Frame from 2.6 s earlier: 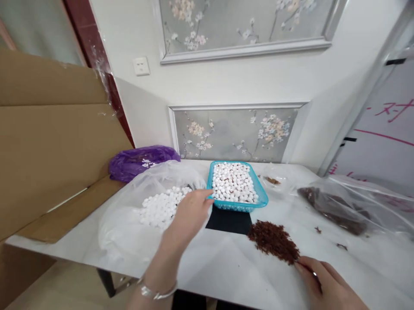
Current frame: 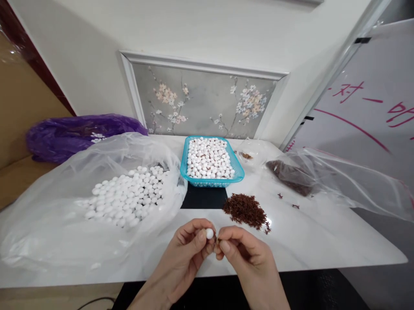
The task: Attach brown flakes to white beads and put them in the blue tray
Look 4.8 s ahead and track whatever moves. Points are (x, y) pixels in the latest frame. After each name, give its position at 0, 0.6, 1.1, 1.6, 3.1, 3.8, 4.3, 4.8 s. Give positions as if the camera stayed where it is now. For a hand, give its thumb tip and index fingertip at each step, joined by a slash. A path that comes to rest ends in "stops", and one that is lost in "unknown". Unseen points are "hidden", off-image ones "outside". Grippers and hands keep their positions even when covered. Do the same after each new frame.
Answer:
left hand: (208, 231)/(212, 229) (210, 229)/(211, 230) (209, 232)/(210, 234) (211, 234)/(210, 235) (216, 228)/(218, 227) (212, 165)/(214, 157) (130, 226)/(143, 229) (182, 218)/(189, 218)
right hand: (221, 240)/(219, 243) (219, 240)/(217, 246) (217, 241)/(216, 250) (216, 237)/(217, 243) (270, 228)/(267, 227) unknown

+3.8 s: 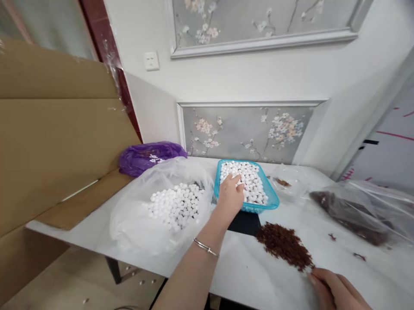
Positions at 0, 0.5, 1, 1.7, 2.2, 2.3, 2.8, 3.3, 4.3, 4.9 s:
white bead: hidden hidden (222, 234) (241, 243) (241, 246) (241, 247) (244, 250) (239, 242) (243, 244) (244, 244)
small brown flake: hidden hidden (288, 260) (249, 252) (246, 251) (246, 251) (247, 251) (240, 245) stops
left hand: (246, 185)/(247, 178) (180, 225)/(187, 230) (220, 226)/(225, 228) (239, 236)/(246, 244) (237, 236)/(244, 253) (238, 236)/(244, 253) (243, 242)/(246, 257) (236, 237)/(241, 240) (243, 244)/(245, 237) (241, 244)/(245, 239)

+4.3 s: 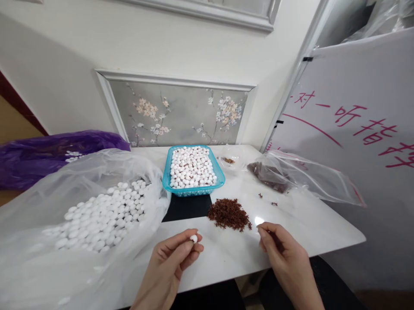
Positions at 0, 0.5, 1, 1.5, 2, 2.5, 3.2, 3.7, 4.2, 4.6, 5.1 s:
white bead: hidden hidden hidden hidden (166, 248) (195, 246) stops
small brown flake: hidden hidden hidden hidden hidden (199, 249) (200, 249) (199, 249) (198, 247) (196, 243) (194, 239)
left hand: (194, 239)/(195, 231) (191, 241)/(195, 232) (197, 179)/(191, 163) (123, 238)/(143, 232) (167, 244)/(169, 239) (194, 240)/(199, 246) (197, 243)/(199, 242) (197, 243)/(197, 240) (196, 243)/(197, 240) (195, 244)/(194, 240) (197, 245)/(198, 244)
right hand: (260, 230)/(259, 232) (252, 227)/(248, 229) (257, 232)/(255, 231) unknown

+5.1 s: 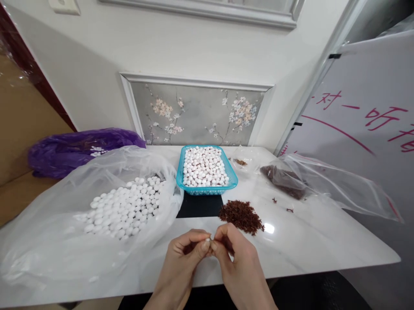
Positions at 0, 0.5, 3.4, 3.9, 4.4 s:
white bead: (208, 241) (204, 229) hidden hidden hidden
left hand: (210, 242)/(210, 240) (204, 229)/(204, 224) (154, 201)/(154, 189) (144, 205)/(155, 196) (141, 211)/(156, 218)
right hand: (216, 240)/(218, 249) (251, 228)/(246, 225) unknown

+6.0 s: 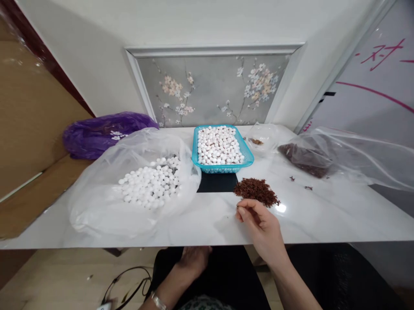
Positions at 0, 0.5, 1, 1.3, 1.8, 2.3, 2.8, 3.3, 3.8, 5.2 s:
white bead: hidden hidden (217, 211) (214, 207) (213, 207) (214, 207) (215, 207) (215, 207) (215, 206) (239, 170)
small brown flake: (237, 207) (234, 210) (230, 213) (220, 210) (217, 208) (217, 208) (217, 208) (216, 208) (216, 208) hidden
left hand: (219, 263)/(218, 259) (167, 186)/(157, 163) (217, 201)/(220, 209) (212, 204)/(216, 199) (209, 200)/(216, 210) (212, 203)/(216, 211) (215, 203)/(219, 211) (216, 205)/(220, 208) (214, 203)/(218, 204) (215, 203)/(223, 205)
right hand: (242, 210)/(238, 209) (239, 212)/(236, 212) (234, 213)/(232, 215) (223, 209)/(221, 214) (221, 210)/(220, 218) (221, 210)/(221, 217) (221, 209)/(220, 217) (221, 205)/(222, 210) (227, 207)/(223, 208) (239, 169)/(236, 169)

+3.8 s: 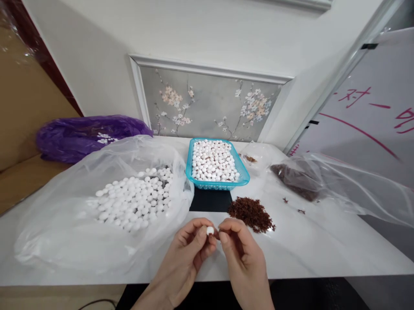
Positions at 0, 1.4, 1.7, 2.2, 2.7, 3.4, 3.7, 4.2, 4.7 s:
white bead: (210, 231) (237, 190) (229, 170) hidden hidden hidden hidden hidden hidden
white bead: hidden hidden hidden hidden hidden (221, 237) (211, 228) stops
left hand: (210, 228)/(213, 228) (210, 227)/(219, 229) (211, 248)/(221, 242) (154, 211)/(169, 205) (156, 211)/(164, 216) (222, 236)/(222, 229) (211, 223)/(214, 222) (209, 225)/(215, 231) (209, 223)/(215, 235)
right hand: (223, 233)/(219, 234) (237, 189)/(234, 189) (231, 169)/(230, 170) (225, 172)/(225, 166) (237, 202)/(233, 207) (245, 209)/(235, 208) (249, 207)/(243, 209) (227, 238)/(225, 241) (220, 236)/(219, 245)

